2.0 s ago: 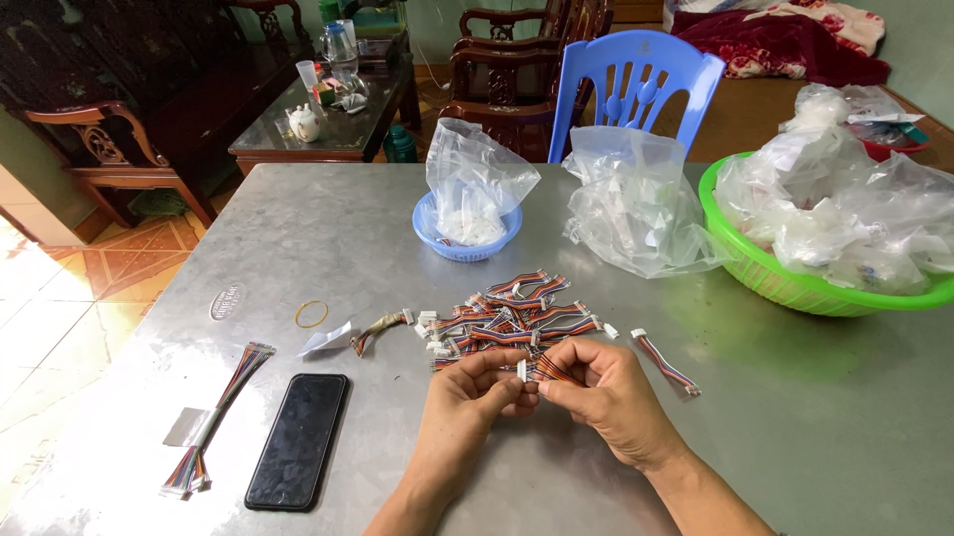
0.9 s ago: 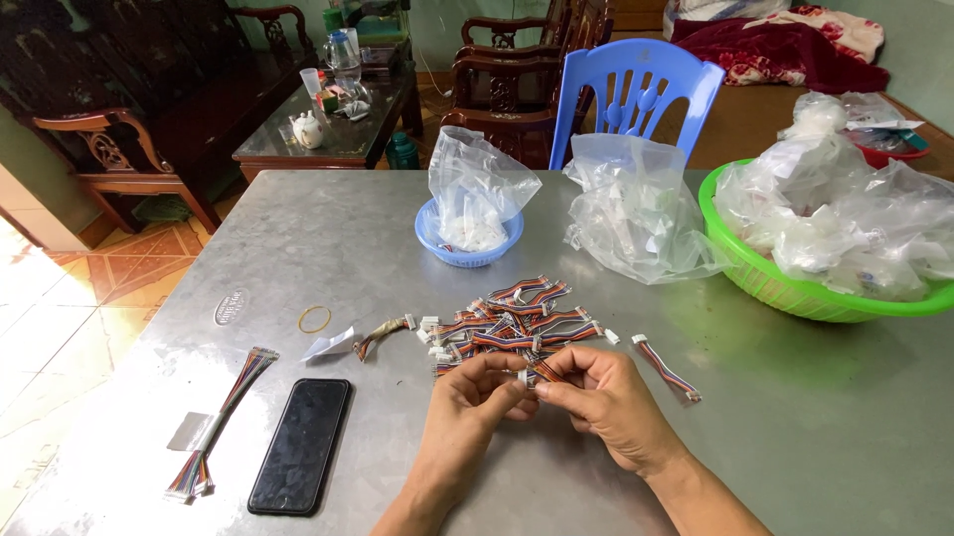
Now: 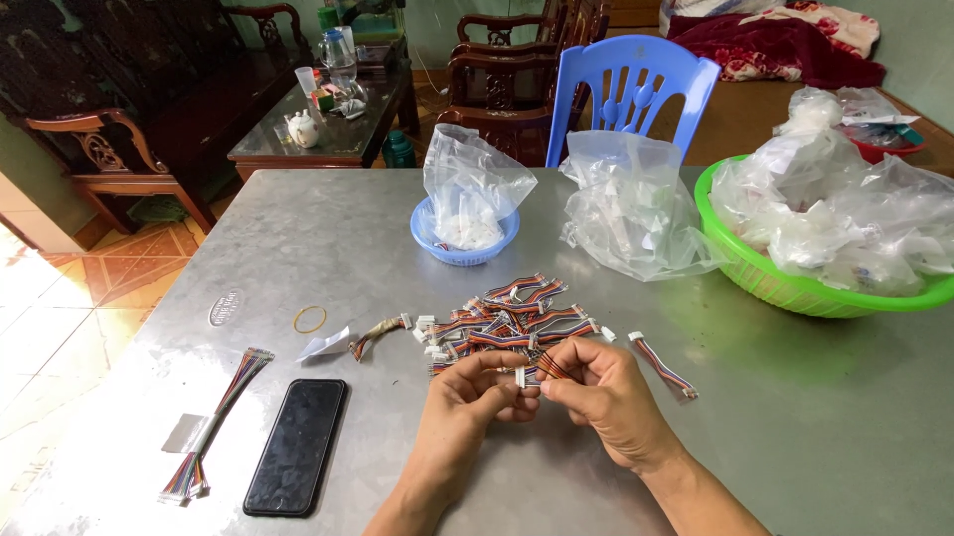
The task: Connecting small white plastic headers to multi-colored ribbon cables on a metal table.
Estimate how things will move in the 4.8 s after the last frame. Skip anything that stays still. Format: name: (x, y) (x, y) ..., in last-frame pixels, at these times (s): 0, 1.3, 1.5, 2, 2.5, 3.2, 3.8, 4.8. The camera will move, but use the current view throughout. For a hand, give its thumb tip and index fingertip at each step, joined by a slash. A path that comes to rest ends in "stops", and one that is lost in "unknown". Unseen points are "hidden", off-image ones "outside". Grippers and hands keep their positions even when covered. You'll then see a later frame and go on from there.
multi-colored ribbon cable: (547, 366) (547, 367) (547, 366) (545, 369) (544, 368) (538, 365) (523, 359) (524, 359)
small white plastic header: (520, 377) (529, 383) (520, 378) (520, 377) (519, 376) (516, 372) (504, 363) (505, 367)
left hand: (516, 385)/(527, 363) (524, 378)/(527, 379) (522, 388)/(526, 365) (521, 386)/(524, 363) (520, 384)/(525, 360) (514, 382)/(522, 358) (502, 375)/(509, 349) (504, 363)/(507, 365)
right hand: (543, 385)/(555, 387) (536, 381)/(547, 384) (544, 384)/(564, 389) (540, 385)/(565, 393) (541, 388)/(565, 394) (537, 384)/(558, 388) (518, 370)/(533, 376) (518, 370)/(526, 372)

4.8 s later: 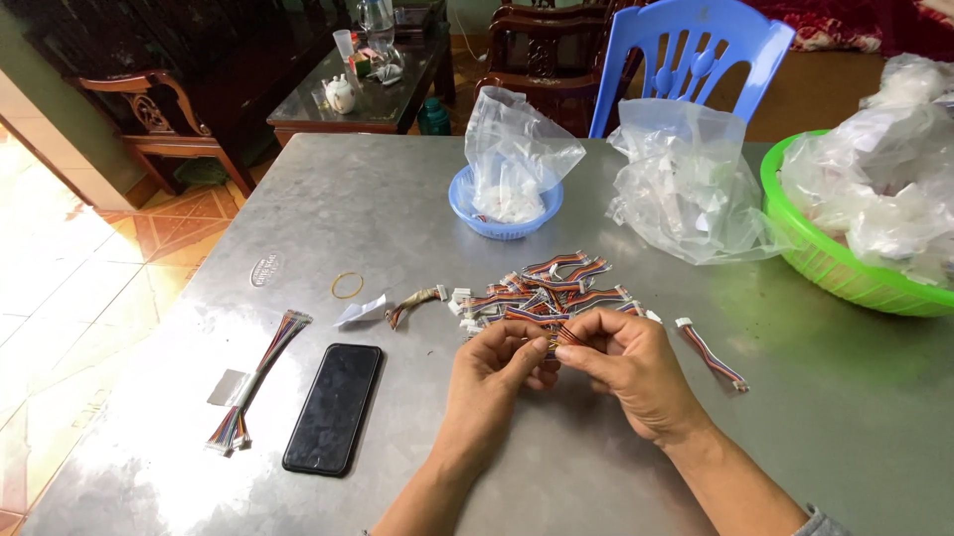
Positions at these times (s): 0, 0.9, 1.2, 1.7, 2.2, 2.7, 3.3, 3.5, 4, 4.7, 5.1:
right hand: (558, 350)/(567, 351) (570, 351)/(587, 358) (569, 352)/(586, 360) (565, 351)/(583, 362) (564, 345)/(575, 353) (565, 343)/(573, 351) (557, 348)/(570, 357) (557, 355)/(565, 354) (557, 354)/(566, 353) (568, 354)/(586, 359) (565, 352)/(583, 361)

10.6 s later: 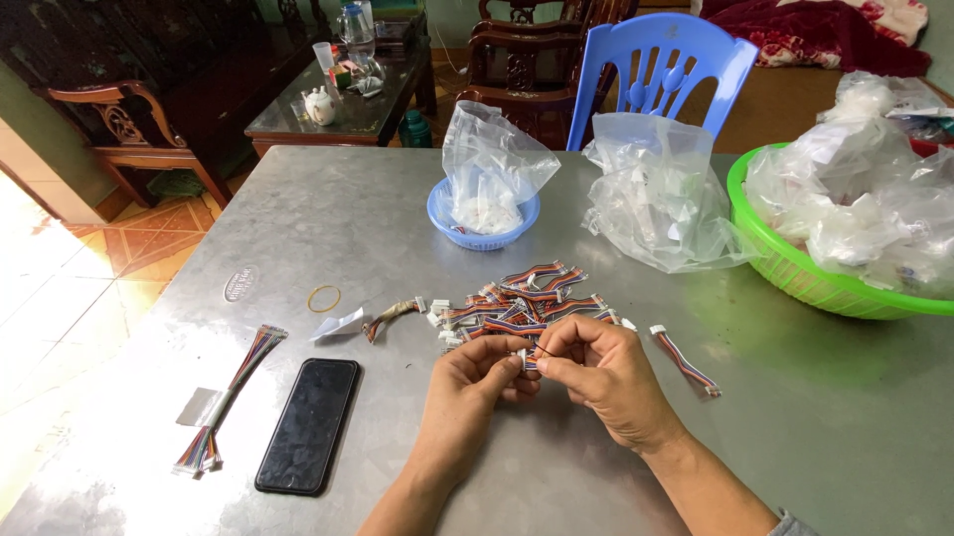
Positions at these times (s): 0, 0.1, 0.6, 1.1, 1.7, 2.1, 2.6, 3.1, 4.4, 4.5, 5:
multi-colored ribbon cable: (534, 360) (533, 360) (538, 358) (534, 359) (537, 359) (542, 359) (545, 361) (546, 361) (679, 334) (714, 338) (714, 338)
small white plastic header: (522, 359) (521, 359) (521, 357) (521, 358) (522, 358) (523, 358) (525, 358) (524, 359) (653, 329) stops
multi-colored ribbon cable: hidden hidden hidden hidden hidden hidden hidden hidden (560, 355) (560, 355) (578, 367)
left hand: (520, 356)/(531, 349) (520, 357)/(531, 349) (519, 358)/(528, 347) (521, 357)/(529, 346) (521, 357)/(532, 348) (521, 357)/(532, 351) (531, 361)/(535, 352) (523, 361)/(534, 349) (456, 364)/(469, 333) (465, 367)/(482, 338) (493, 379)/(508, 360)
right hand: (538, 363)/(554, 371) (540, 362)/(553, 370) (540, 359)/(556, 367) (538, 360)/(552, 367) (539, 357)/(549, 360) (539, 355)/(544, 360) (541, 366)/(551, 374) (550, 368)/(556, 376) (662, 341)/(670, 338) (639, 330)/(647, 323) (587, 374)/(584, 376)

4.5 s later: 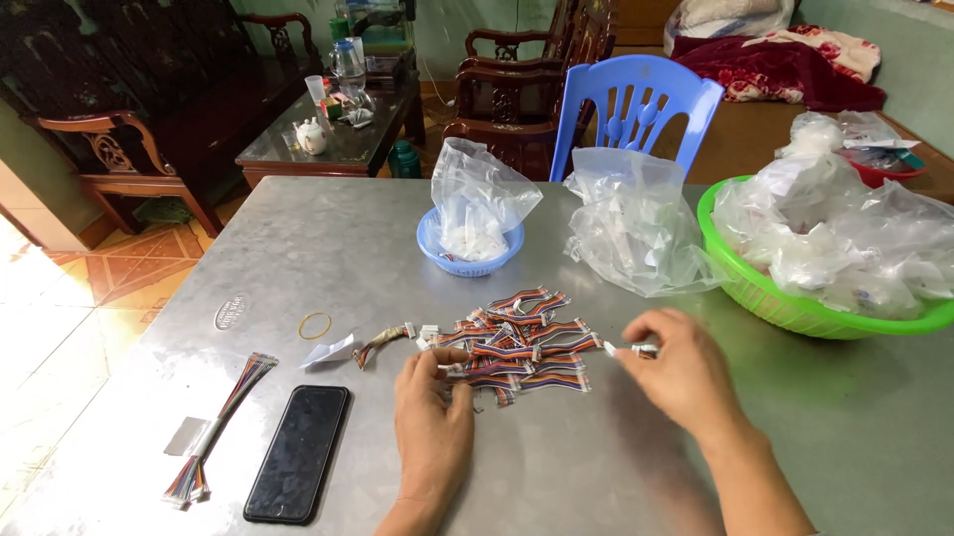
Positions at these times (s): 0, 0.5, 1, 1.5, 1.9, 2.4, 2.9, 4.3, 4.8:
multi-colored ribbon cable: (550, 380) (563, 391) (548, 363) (531, 359) (539, 372) (528, 355) (532, 365) (557, 352) (557, 352)
left hand: (455, 392)/(471, 363) (482, 403)/(496, 385) (490, 370)/(487, 367) (525, 394)/(535, 408) (529, 402)/(527, 427) (521, 388)/(517, 390) (523, 387)/(523, 398) (509, 409)/(502, 404) (508, 386)/(504, 387)
right hand: (621, 354)/(629, 346) (572, 398)/(570, 399) (552, 371)/(561, 371) (518, 384)/(528, 396) (523, 372)/(537, 380) (516, 376)/(524, 388) (526, 369)/(526, 369) (537, 361)/(538, 366) (538, 363)/(536, 366)

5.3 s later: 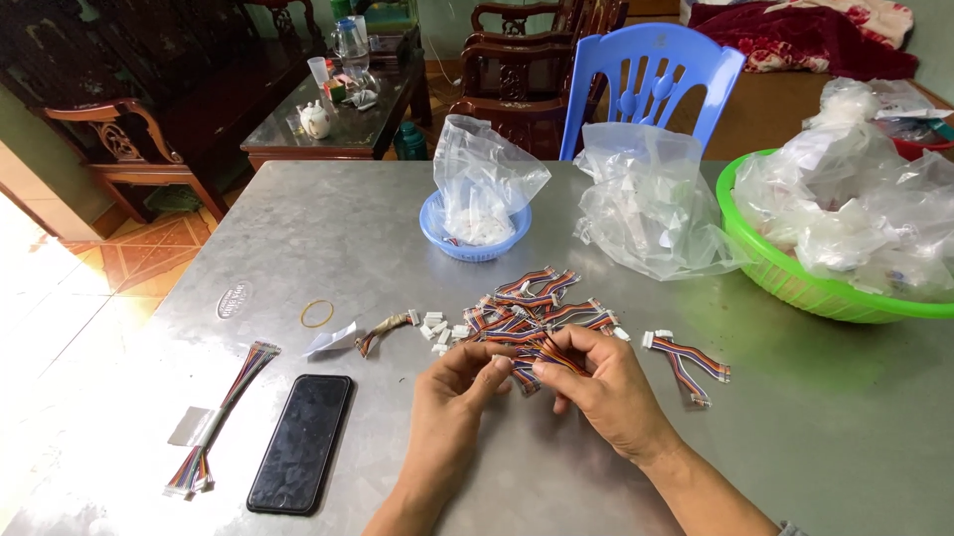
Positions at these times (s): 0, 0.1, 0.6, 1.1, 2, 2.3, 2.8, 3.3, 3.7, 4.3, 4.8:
left hand: (508, 362)/(512, 354) (508, 361)/(512, 358) (507, 367)/(515, 341) (510, 371)/(518, 344) (516, 363)/(515, 365) (519, 369)/(520, 370) (515, 378)/(519, 353) (512, 377)/(520, 351) (513, 375)/(519, 350) (519, 371)/(518, 358) (521, 377)/(522, 360)

